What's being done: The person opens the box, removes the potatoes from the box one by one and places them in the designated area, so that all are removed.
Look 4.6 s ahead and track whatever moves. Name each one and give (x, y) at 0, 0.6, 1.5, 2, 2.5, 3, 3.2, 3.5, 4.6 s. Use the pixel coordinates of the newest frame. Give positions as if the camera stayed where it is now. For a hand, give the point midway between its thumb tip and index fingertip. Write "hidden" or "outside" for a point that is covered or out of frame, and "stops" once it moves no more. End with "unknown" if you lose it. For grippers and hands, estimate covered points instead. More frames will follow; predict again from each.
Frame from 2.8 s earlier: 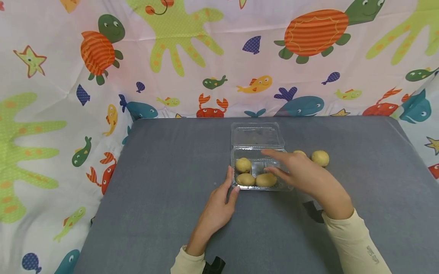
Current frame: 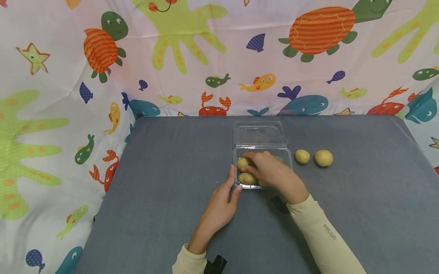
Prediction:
yellow potato: (244, 163) (245, 163) (250, 160) (253, 158) (263, 151) (270, 149) (273, 149) (275, 148) (298, 145)
right hand: (244, 164) (245, 163) (249, 159) (253, 157) (263, 150) (270, 148) (273, 147) (276, 147) (298, 143)

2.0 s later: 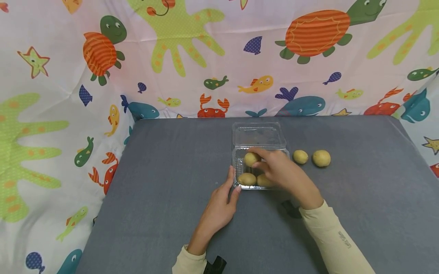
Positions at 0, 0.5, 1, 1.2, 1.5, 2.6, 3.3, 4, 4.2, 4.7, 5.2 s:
yellow potato: (252, 159) (262, 152) (268, 150) (271, 149) (273, 149) (295, 146) (315, 146) (335, 148) (340, 148) (343, 152) (347, 155)
right hand: (252, 158) (261, 151) (268, 149) (271, 147) (274, 147) (296, 143) (314, 144) (336, 146) (340, 147) (342, 150) (345, 154)

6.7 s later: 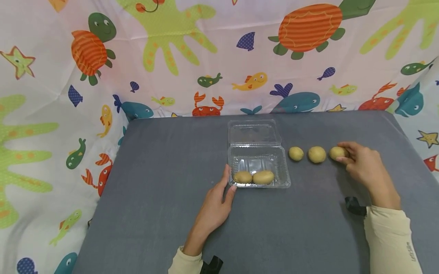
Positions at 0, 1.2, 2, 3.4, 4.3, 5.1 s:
right hand: (337, 152) (329, 148) (285, 152) (246, 173) (244, 177) (240, 175)

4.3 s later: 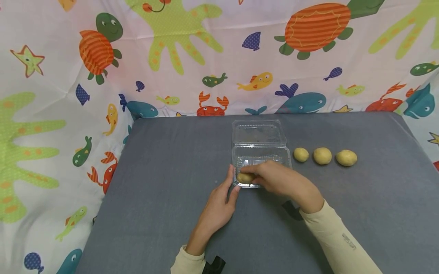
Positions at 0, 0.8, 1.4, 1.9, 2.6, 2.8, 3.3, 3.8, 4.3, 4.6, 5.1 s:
brownish yellow potato: (246, 177) (245, 175) (244, 175) (245, 174) (244, 172) (244, 171) (247, 170) (255, 166) (271, 159) (284, 154) (295, 151)
right hand: (248, 177) (244, 175) (244, 174) (243, 175) (244, 173) (244, 172) (246, 170) (254, 167) (270, 160) (283, 154) (293, 151)

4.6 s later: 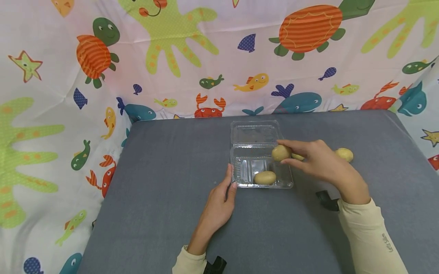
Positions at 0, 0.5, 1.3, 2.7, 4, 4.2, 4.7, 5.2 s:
brownish yellow potato: (281, 153) (292, 150) (302, 154) (313, 171) (311, 174) stops
right hand: (280, 154) (290, 150) (302, 155) (313, 170) (310, 174) stops

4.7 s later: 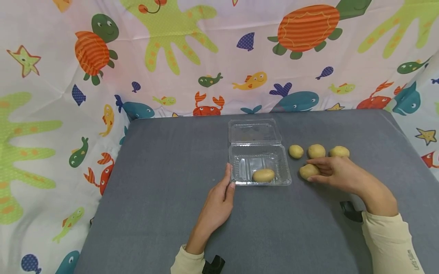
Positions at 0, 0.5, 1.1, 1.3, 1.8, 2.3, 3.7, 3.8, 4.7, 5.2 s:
right hand: (307, 171) (308, 172) (313, 171) (316, 170) (312, 164) (295, 163) (265, 168) (265, 169) (261, 172) (260, 173)

